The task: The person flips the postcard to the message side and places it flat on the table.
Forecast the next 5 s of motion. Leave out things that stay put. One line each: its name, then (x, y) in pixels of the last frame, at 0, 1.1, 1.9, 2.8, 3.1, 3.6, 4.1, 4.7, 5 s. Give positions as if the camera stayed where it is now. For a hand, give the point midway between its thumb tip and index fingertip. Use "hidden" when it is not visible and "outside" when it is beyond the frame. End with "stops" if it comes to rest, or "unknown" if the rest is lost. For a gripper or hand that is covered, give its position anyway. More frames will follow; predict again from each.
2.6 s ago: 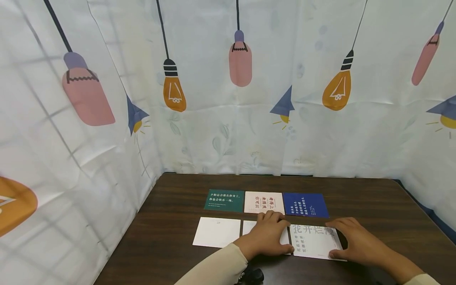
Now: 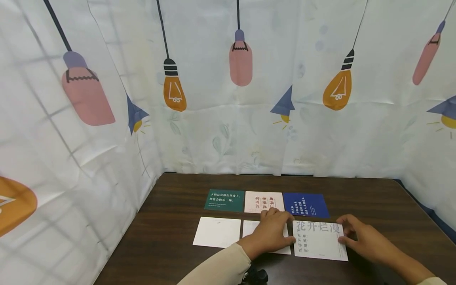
white postcard with gray lettering: (319, 240) (319, 233) (319, 230) (319, 227) (319, 229) (320, 231) (319, 235) (319, 237) (319, 239)
right hand: (334, 235) (338, 236) (339, 234) (338, 235) (340, 234) (339, 232) (334, 239) (333, 244) (333, 246)

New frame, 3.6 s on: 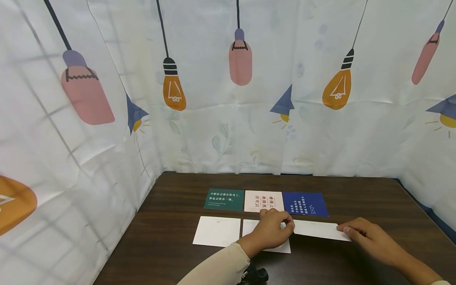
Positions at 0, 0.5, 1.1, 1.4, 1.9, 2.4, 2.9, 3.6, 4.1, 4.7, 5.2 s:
white postcard with gray lettering: (319, 230) (319, 234) (319, 236) (319, 237) stops
left hand: (288, 228) (291, 233) (292, 239) (293, 240) (293, 241) (294, 241) (294, 242) (284, 233) (272, 229) (256, 224) (238, 220)
right hand: (338, 231) (334, 238) (332, 242) (333, 244) (333, 247) (334, 247) (333, 248) (323, 236) (309, 227) (293, 219) (283, 215)

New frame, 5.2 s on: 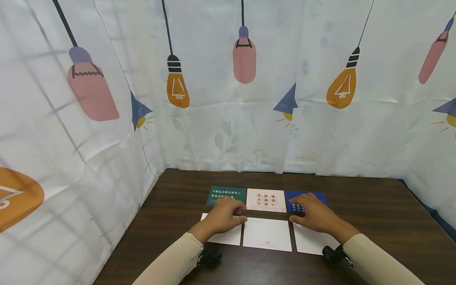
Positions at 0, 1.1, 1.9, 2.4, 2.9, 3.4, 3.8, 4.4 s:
left hand: (240, 218) (213, 203) (203, 196) stops
right hand: (285, 214) (266, 204) (252, 201) (245, 198) (240, 198) (237, 198) stops

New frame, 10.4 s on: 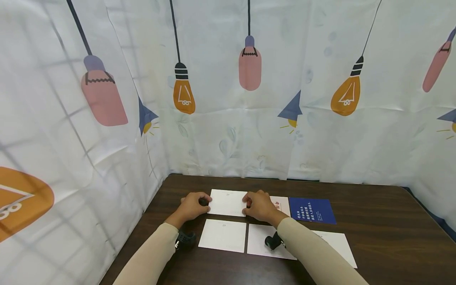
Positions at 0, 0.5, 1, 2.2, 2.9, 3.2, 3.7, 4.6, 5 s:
left hand: (203, 207) (204, 207) (204, 207) (209, 204) (224, 207) (228, 207) (235, 208) (241, 206) (244, 205)
right hand: (236, 210) (236, 210) (237, 210) (245, 207) (255, 209) (260, 208) (266, 208) (274, 206) (279, 206)

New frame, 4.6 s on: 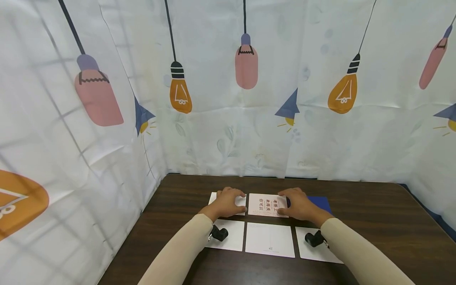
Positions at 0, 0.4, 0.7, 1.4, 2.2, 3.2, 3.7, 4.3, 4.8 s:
left hand: (239, 205) (242, 204) (243, 204) (244, 204) (244, 203) (244, 196) (241, 196) stops
right hand: (272, 205) (277, 204) (278, 206) (277, 207) (278, 206) (281, 198) (281, 197) (283, 203) (283, 203)

